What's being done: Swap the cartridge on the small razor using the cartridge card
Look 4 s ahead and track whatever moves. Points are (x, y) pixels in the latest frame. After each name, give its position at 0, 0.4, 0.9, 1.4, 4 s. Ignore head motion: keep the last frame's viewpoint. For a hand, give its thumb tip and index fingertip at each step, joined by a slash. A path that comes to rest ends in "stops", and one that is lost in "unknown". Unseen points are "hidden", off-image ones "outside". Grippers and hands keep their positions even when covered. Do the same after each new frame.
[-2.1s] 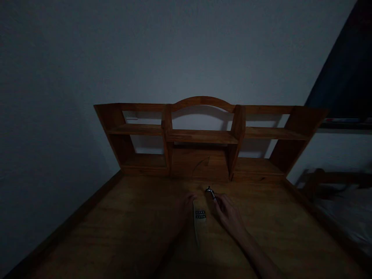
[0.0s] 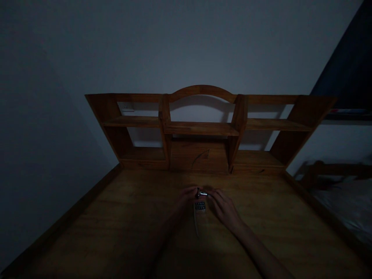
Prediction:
small razor with silver and black handle: (204, 195) (219, 189) (210, 196) (210, 195) (221, 193)
left hand: (198, 190)/(201, 189) (188, 183)/(196, 183) (203, 193)/(206, 188) (195, 188)/(202, 186) (202, 210)/(204, 211)
right hand: (212, 200)/(205, 193) (220, 190)/(216, 184) (212, 196)/(214, 205) (213, 197)/(213, 204) (222, 190)/(220, 198)

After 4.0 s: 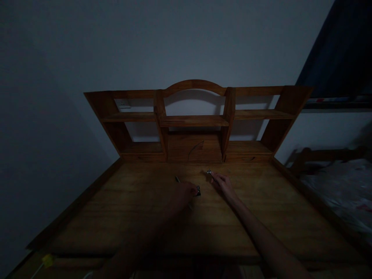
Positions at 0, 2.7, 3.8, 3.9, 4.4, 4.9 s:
small razor with silver and black handle: (213, 177) (219, 170) (217, 171) (216, 171) (209, 170) (211, 171)
cream-colored toothbrush: hidden (182, 176) (197, 178) (197, 176) (193, 170) (191, 168)
left hand: (196, 193)/(198, 194) (185, 175)/(185, 170) (196, 183)/(199, 175) (195, 181)/(198, 173) (192, 176)/(195, 168) (189, 174)/(193, 168)
right hand: (214, 174)/(212, 182) (217, 172)/(218, 170) (211, 173)/(209, 175) stops

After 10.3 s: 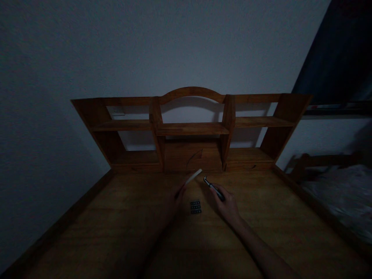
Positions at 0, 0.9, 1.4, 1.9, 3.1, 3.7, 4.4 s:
cream-colored toothbrush: (189, 180) (193, 183) stops
left hand: (185, 187)/(187, 181) (189, 189)/(190, 178) (190, 191)/(191, 179) stops
right hand: (213, 191)/(210, 186) (218, 188)/(214, 188) (220, 187)/(216, 189) (220, 187)/(216, 190) (213, 191)/(210, 189) (214, 189)/(210, 190) (215, 188)/(212, 190)

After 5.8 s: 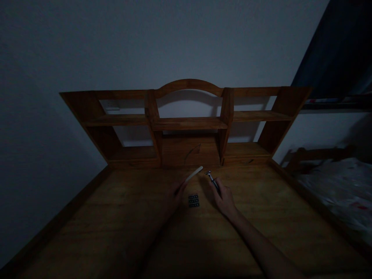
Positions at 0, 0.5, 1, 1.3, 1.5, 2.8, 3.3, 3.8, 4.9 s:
cream-colored toothbrush: (190, 177) (191, 179) (191, 179) (190, 178) (189, 177) (193, 179) (182, 172) (192, 178) (194, 178)

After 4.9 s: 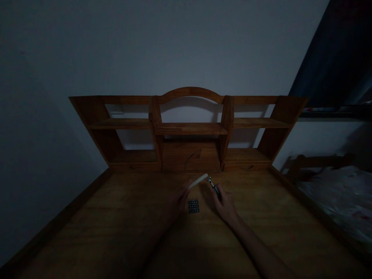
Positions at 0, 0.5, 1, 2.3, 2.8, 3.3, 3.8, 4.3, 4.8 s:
small razor with silver and black handle: (214, 188) (214, 189) (215, 188) hidden (215, 190) (214, 192) (212, 194) stops
left hand: (189, 191)/(190, 181) (187, 189)/(189, 182) (188, 189)/(191, 183) (187, 188)/(189, 183) (189, 190)/(191, 186) (190, 191)/(192, 185) (191, 193)/(192, 191) stops

